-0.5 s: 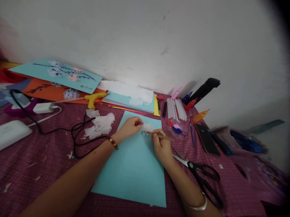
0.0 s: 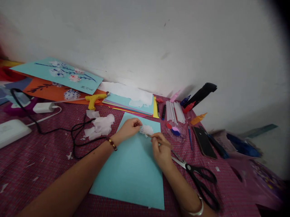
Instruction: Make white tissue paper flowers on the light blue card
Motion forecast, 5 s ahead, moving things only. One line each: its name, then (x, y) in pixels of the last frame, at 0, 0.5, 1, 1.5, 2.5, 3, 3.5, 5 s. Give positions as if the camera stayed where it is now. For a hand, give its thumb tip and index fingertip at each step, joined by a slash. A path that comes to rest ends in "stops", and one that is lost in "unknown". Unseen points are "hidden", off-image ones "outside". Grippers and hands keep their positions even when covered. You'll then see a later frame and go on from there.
pointed wooden stick: (159, 140) (164, 135) (173, 133) (172, 133) (179, 198) hidden hidden outside
left hand: (139, 128)/(142, 127) (138, 116)/(138, 120) (130, 109)/(134, 114) (131, 108)/(134, 115) (102, 191)/(92, 203) unknown
right hand: (154, 138)/(151, 138) (158, 133)/(157, 135) (168, 130)/(165, 130) (168, 129)/(164, 129) (183, 197)/(171, 185) unknown

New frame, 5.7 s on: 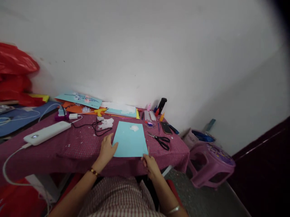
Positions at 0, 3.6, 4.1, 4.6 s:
pointed wooden stick: (148, 154) hidden (158, 131) (143, 120)
left hand: (116, 142)/(114, 135) (119, 147)/(120, 147) (123, 140)/(124, 143) (122, 136)/(124, 136)

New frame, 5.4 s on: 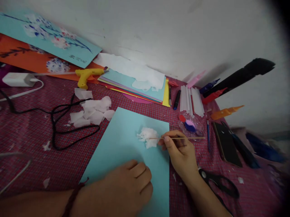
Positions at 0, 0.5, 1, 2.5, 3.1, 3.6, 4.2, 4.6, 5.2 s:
pointed wooden stick: (176, 138) (176, 136) (175, 134) (172, 154) (180, 145) (175, 144) (187, 153) (173, 149) (151, 174)
white tissue paper piece: hidden hidden hidden (143, 153) (132, 121) (133, 147) (145, 139) (144, 139) hidden
left hand: (146, 194)/(144, 188) (115, 193)/(116, 186) (73, 127)/(74, 130) (144, 146)/(139, 149) (133, 119)/(128, 120) (130, 143)/(132, 147) (142, 138)/(143, 140) (140, 135)/(143, 134) (137, 127)/(137, 128)

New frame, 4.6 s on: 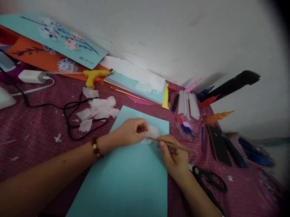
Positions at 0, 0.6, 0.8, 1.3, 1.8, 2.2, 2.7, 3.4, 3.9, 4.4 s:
pointed wooden stick: (173, 145) (152, 167) (150, 166) (196, 153) (185, 160) (165, 195) (180, 212) hidden hidden hidden
left hand: (143, 133)/(146, 133) (141, 126)/(141, 127) (141, 126)/(141, 127) (143, 121)/(142, 124) (138, 114)/(137, 123) (131, 109)/(130, 118) outside/(158, 211) unknown
right hand: (160, 142)/(156, 141) (148, 153)/(145, 154) (148, 154)/(145, 157) (182, 146)/(176, 146) (175, 151)/(170, 143) (164, 189)/(162, 176) (173, 198)/(166, 187) unknown

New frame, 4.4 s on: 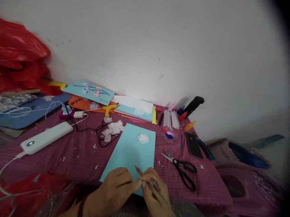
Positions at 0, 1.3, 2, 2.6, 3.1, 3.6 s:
pointed wooden stick: (150, 186) (141, 172) (139, 171) (144, 171) (139, 171) (179, 188)
white tissue paper piece: hidden (107, 138) (119, 137) (131, 144) (120, 128) (120, 129)
left hand: (135, 187)/(142, 186) (105, 133)/(111, 134) (116, 136)/(116, 136) (128, 144)/(134, 138) (120, 129)/(120, 127) (122, 129)/(121, 128)
right hand: (144, 180)/(142, 189) (135, 165)/(134, 170) (134, 167)/(133, 171) (137, 166)/(136, 168) (134, 165)/(133, 169) (176, 178)/(167, 173)

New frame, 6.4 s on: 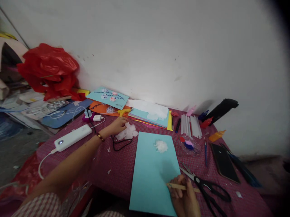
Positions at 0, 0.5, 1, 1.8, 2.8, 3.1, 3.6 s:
pointed wooden stick: (183, 187) (184, 189) (182, 194) (185, 192) (141, 166) (125, 157) (125, 157)
left hand: (124, 126)/(127, 126) (133, 186)/(145, 169) (137, 191)/(147, 199) outside/(143, 206) (137, 186)/(130, 195) (116, 170)/(114, 180) (107, 149)/(100, 157)
right hand: (187, 178)/(180, 185) (188, 180)/(181, 185) (187, 186)/(177, 190) (181, 187)/(178, 197) (139, 164)/(133, 158) (136, 167)/(133, 154) (143, 173)/(139, 171)

